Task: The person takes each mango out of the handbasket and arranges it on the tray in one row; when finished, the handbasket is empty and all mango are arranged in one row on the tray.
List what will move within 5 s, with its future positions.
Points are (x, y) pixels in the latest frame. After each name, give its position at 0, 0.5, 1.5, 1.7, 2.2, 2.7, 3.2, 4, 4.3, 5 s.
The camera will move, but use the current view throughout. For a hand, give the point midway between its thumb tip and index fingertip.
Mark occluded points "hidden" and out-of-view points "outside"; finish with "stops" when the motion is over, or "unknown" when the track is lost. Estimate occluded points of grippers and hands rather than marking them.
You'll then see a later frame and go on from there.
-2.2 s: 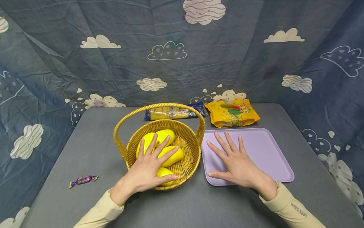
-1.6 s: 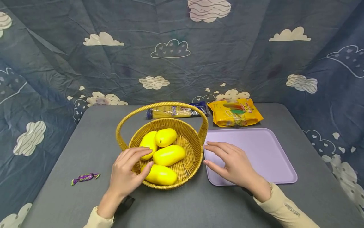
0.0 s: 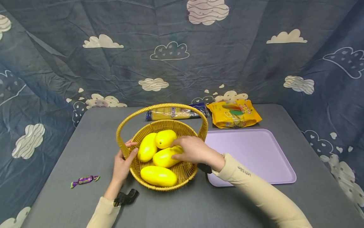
yellow mango: (168, 157) (168, 158) (171, 160) (172, 161) (173, 163) (176, 163) (176, 162) (171, 157) (171, 154) (185, 153)
right hand: (177, 151) (175, 153) (176, 156) (177, 157) (176, 160) (177, 160) (176, 158) (171, 150) (174, 147) (192, 148)

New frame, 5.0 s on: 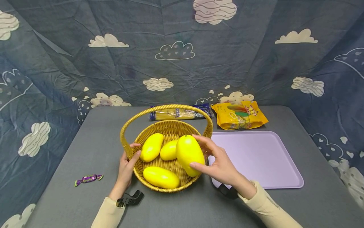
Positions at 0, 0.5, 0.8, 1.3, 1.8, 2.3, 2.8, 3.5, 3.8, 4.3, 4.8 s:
yellow mango: (190, 155) (210, 156) (225, 156) (231, 150) (227, 152) (224, 155) (222, 158) stops
right hand: (197, 150) (219, 152) (235, 151) (240, 144) (236, 144) (231, 147) (230, 150) (231, 151) (232, 152) (236, 153) (237, 152)

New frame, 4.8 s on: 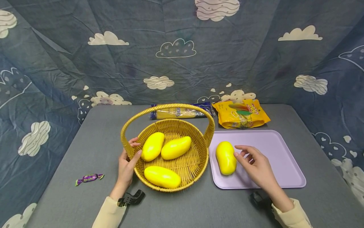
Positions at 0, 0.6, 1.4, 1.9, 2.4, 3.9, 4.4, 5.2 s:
yellow mango: (163, 177) (163, 177) (163, 177) (163, 177) (162, 177) (165, 172) (165, 168) (168, 159)
right hand: (239, 151) (217, 154) (184, 157) (170, 168) (164, 176) (164, 171) (164, 167) (165, 154)

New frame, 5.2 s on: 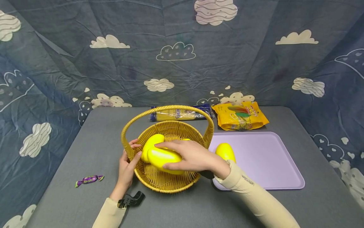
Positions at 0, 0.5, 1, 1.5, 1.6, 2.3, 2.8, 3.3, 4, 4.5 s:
yellow mango: (168, 160) (173, 158) (184, 157) (200, 156) (204, 156) (230, 152) (243, 144) (246, 148) (245, 154) (245, 158)
right hand: (165, 155) (174, 153) (189, 153) (208, 150) (213, 151) (240, 146) (253, 139) (256, 140) (253, 145) (253, 148)

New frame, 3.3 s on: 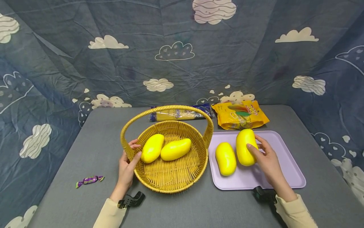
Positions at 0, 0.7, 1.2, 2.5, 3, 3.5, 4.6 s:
yellow mango: (246, 148) (245, 154) (245, 157) stops
right hand: (256, 139) (253, 145) (253, 148) (258, 151) (241, 149) (197, 155) (175, 151)

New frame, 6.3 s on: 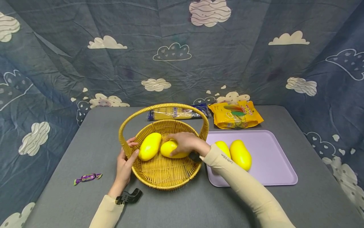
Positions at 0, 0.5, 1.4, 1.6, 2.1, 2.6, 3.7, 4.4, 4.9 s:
yellow mango: (175, 149) (173, 148) (169, 145) (171, 144) (182, 146) (206, 147) (267, 143) (266, 147) (263, 151)
right hand: (173, 148) (171, 145) (170, 137) (173, 137) (187, 138) (213, 139) (276, 138) (275, 139) (272, 141)

